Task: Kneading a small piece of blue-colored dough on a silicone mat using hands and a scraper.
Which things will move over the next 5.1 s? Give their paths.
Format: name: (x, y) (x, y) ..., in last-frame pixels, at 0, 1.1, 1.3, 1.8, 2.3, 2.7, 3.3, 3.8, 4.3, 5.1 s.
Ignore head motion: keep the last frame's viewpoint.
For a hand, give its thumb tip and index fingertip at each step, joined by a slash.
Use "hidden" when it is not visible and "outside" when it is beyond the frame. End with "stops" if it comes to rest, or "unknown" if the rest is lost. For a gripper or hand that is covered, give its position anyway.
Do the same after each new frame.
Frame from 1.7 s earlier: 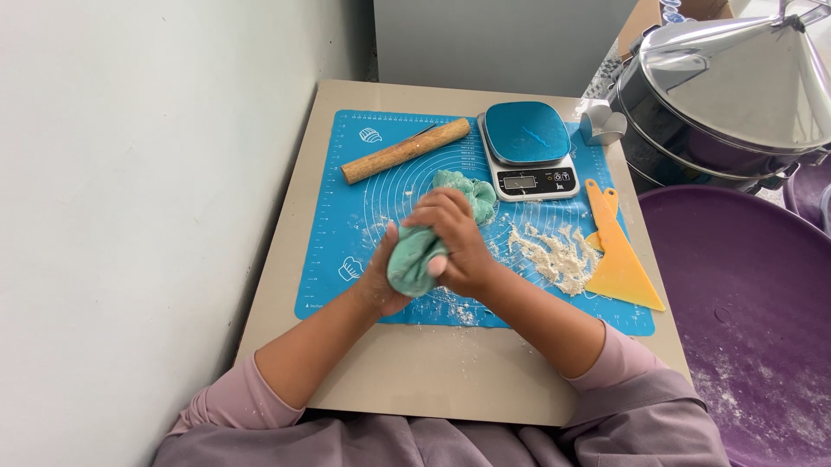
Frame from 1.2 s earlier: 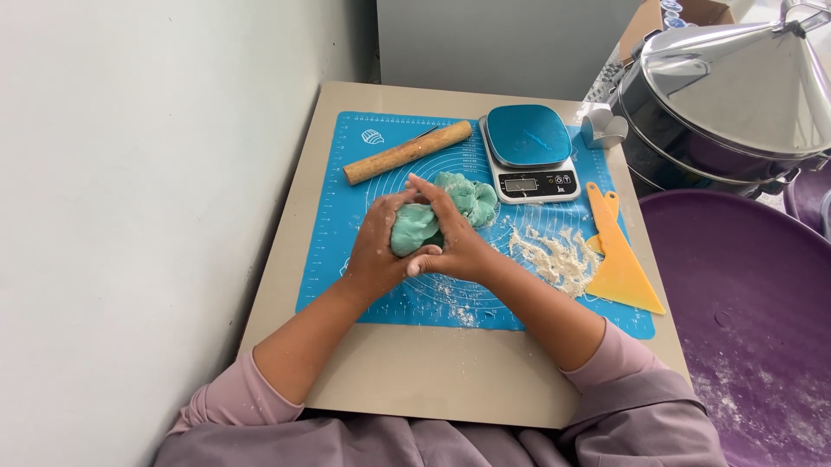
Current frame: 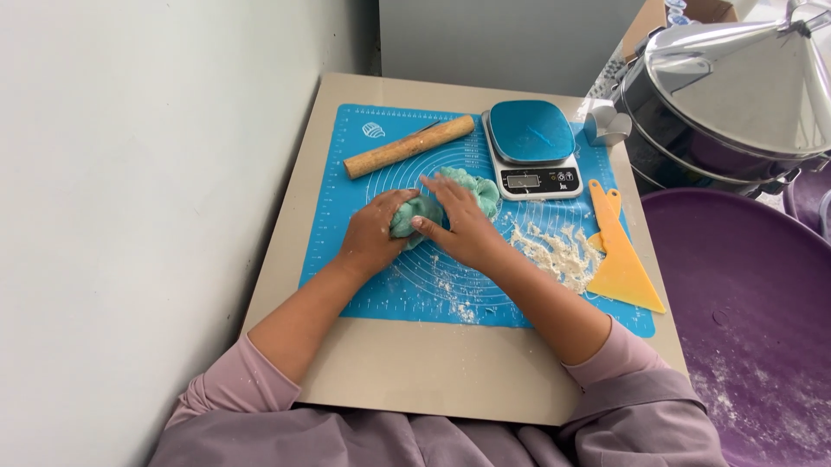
blue-green dough lump: (414, 221) (411, 225) (412, 249) (439, 257) (428, 261) (431, 262) (425, 241) (419, 231) (419, 232) (416, 250)
left hand: (419, 233)/(416, 192) (397, 193)/(395, 177) (434, 239)/(425, 201) (472, 284)/(456, 228) (434, 234)/(435, 201) (453, 258)/(443, 226) (441, 233)/(427, 212) (420, 212)/(409, 184) (410, 210)/(412, 190) (394, 210)/(397, 194)
right hand: (414, 221)/(421, 179) (406, 252)/(402, 195) (429, 235)/(424, 194) (517, 250)/(527, 218) (533, 245)/(547, 207) (526, 242)/(534, 224) (528, 240)/(549, 248) (533, 234)/(559, 246) (542, 227)/(546, 221) (395, 251)/(400, 224)

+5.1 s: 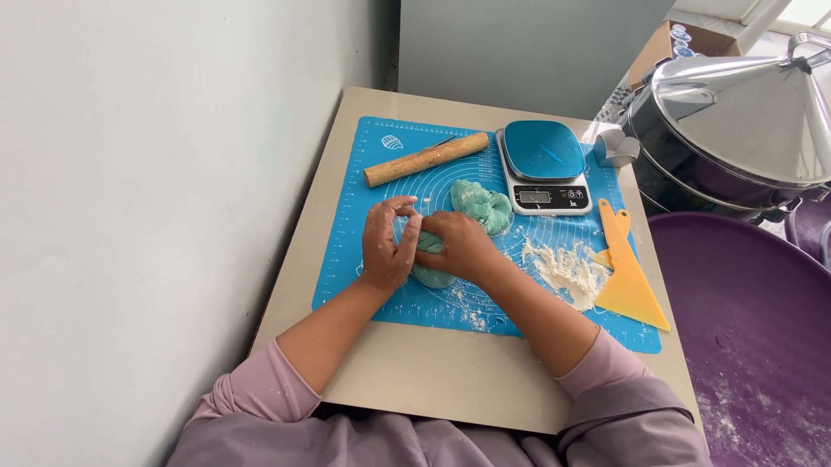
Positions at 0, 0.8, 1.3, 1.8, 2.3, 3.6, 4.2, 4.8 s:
blue-green dough lump: (431, 257) (441, 226) (441, 230) (431, 236) (432, 234) (434, 239) (428, 232) (429, 222)
left hand: (413, 217)/(416, 202) (414, 215)/(404, 202) (411, 212)/(415, 208) (415, 204)/(449, 208) (420, 222)/(426, 200) (406, 204)/(449, 210) (432, 244)/(424, 187) (437, 235)/(424, 204)
right hand: (410, 258)/(415, 232) (436, 219)/(449, 201) (435, 224)/(448, 207) (409, 273)/(426, 236) (428, 251)/(432, 194) (448, 232)/(437, 216) (421, 229)/(424, 204) (434, 220)/(439, 191)

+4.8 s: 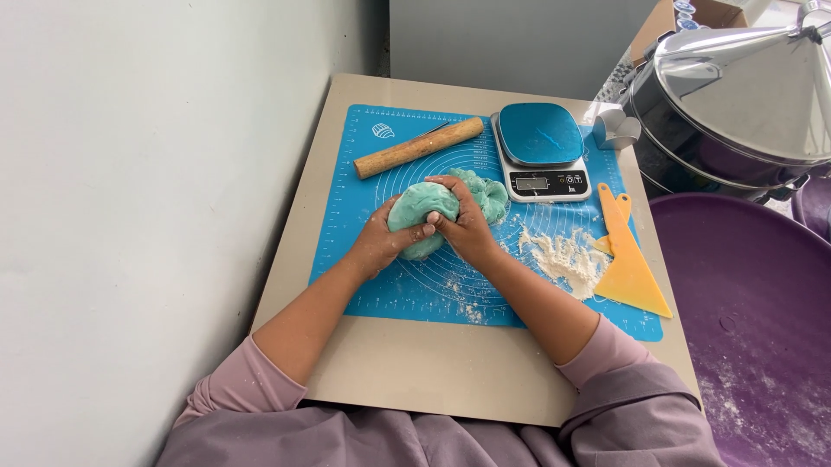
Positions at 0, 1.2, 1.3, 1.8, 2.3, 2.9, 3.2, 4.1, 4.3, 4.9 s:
blue-green dough lump: (422, 215) (416, 210) (415, 211) (426, 214) (425, 216) (423, 217) (408, 221) (417, 219) (425, 234) (423, 227)
left hand: (430, 228)/(417, 197) (429, 221)/(393, 191) (424, 219)/(393, 184) (423, 222)/(415, 184) (423, 215)/(412, 186) (409, 205)/(407, 181) (386, 192)/(384, 161) (422, 212)/(413, 197) (420, 223)/(415, 197) (387, 191)/(447, 233)
right hand: (427, 214)/(431, 183) (420, 235)/(418, 180) (434, 234)/(423, 188) (543, 256)/(531, 234) (561, 265)/(551, 260) (463, 233)/(457, 215) (400, 252)/(389, 200) (406, 214)/(414, 166) (409, 214)/(408, 187) (408, 229)/(415, 226)

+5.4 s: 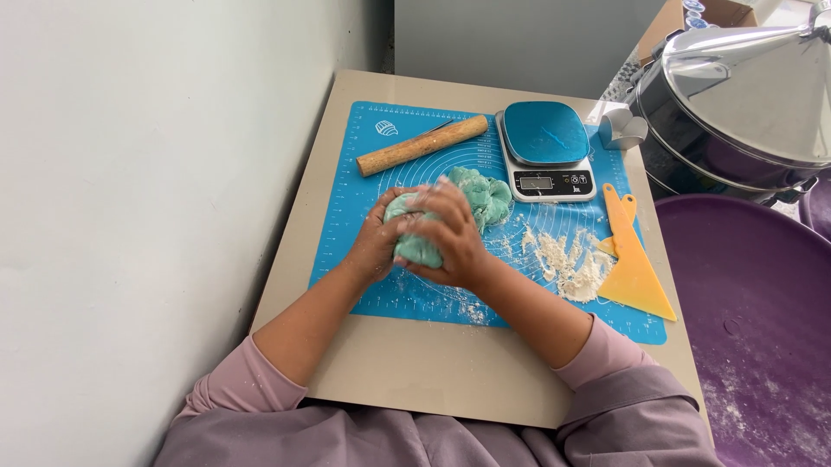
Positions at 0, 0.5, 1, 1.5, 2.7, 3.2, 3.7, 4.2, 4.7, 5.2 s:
blue-green dough lump: (415, 231) (417, 212) (419, 208) (423, 225) (398, 207) (406, 208) (407, 220) (398, 215) (395, 215) (388, 196)
left hand: (416, 214)/(416, 196) (435, 243)/(406, 183) (424, 216)/(407, 187) (418, 240)/(412, 179) (420, 197)/(417, 190) (384, 183)/(409, 184) (369, 184)/(428, 197) (354, 185)/(426, 190) (349, 183)/(423, 186) (352, 176)/(394, 172)
right hand: (393, 265)/(400, 228) (405, 231)/(412, 171) (432, 221)/(422, 167) (414, 232)/(410, 198) (421, 203)/(406, 183) (501, 246)/(504, 213) (573, 291)/(563, 268) (588, 257)/(575, 248) (559, 224)/(557, 216) (394, 219)/(405, 172)

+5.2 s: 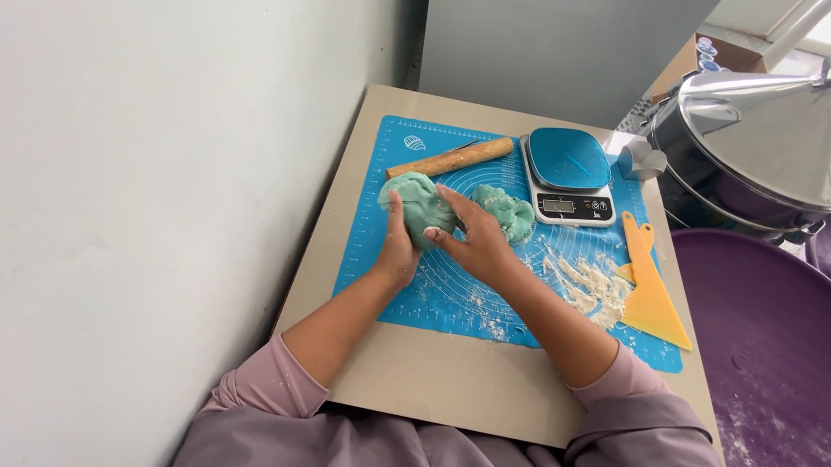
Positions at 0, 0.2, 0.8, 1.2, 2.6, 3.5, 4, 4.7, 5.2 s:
blue-green dough lump: (419, 208) (443, 214) (456, 214) (469, 213) (436, 232) (455, 235) (453, 232) (452, 232) (469, 243)
left hand: (389, 186)/(424, 185) (442, 203)/(421, 191) (420, 202)/(419, 184) (407, 200)/(404, 178) (447, 214)/(443, 209) (455, 256)/(442, 194) (444, 217)/(451, 195) (475, 246)/(446, 203) (497, 270)/(468, 205)
right hand: (426, 230)/(438, 186) (421, 238)/(453, 177) (441, 213)/(473, 190) (446, 214)/(488, 193) (427, 259)/(423, 255) (458, 279)/(456, 200) (455, 221)/(450, 201) (489, 195)/(456, 175) (483, 194)/(471, 211)

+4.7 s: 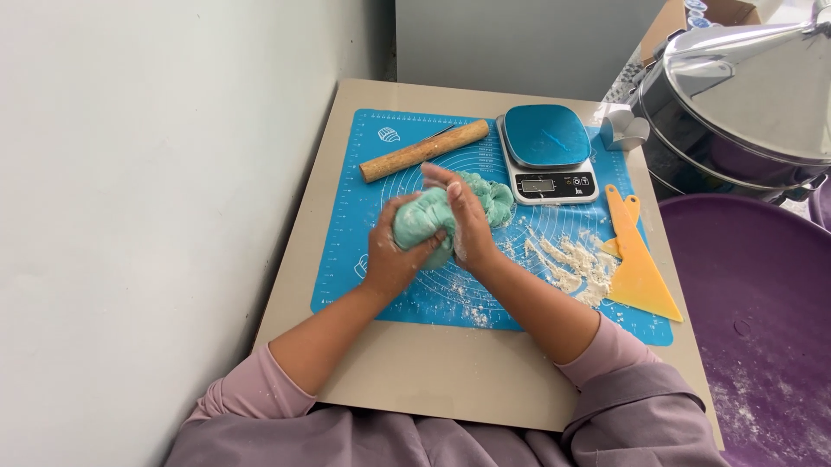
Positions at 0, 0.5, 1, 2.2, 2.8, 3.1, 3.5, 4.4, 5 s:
blue-green dough lump: (425, 223) (443, 233) (433, 233) (430, 250) (418, 228) (420, 243) (438, 245) (414, 264) (433, 231)
left hand: (449, 235)/(417, 195) (470, 258)/(436, 195) (455, 259)/(426, 188) (465, 286)/(429, 186) (414, 231)/(408, 186) (381, 230)/(377, 177) (396, 201)/(452, 218) (381, 248)/(397, 188) (451, 251)/(422, 199)
right hand: (456, 182)/(425, 165) (455, 182)/(446, 199) (465, 177)/(424, 201) (462, 199)/(426, 204) (423, 240)/(412, 187) (392, 266)/(398, 220) (409, 261)/(421, 234) (389, 288)/(388, 203) (446, 188)/(438, 187)

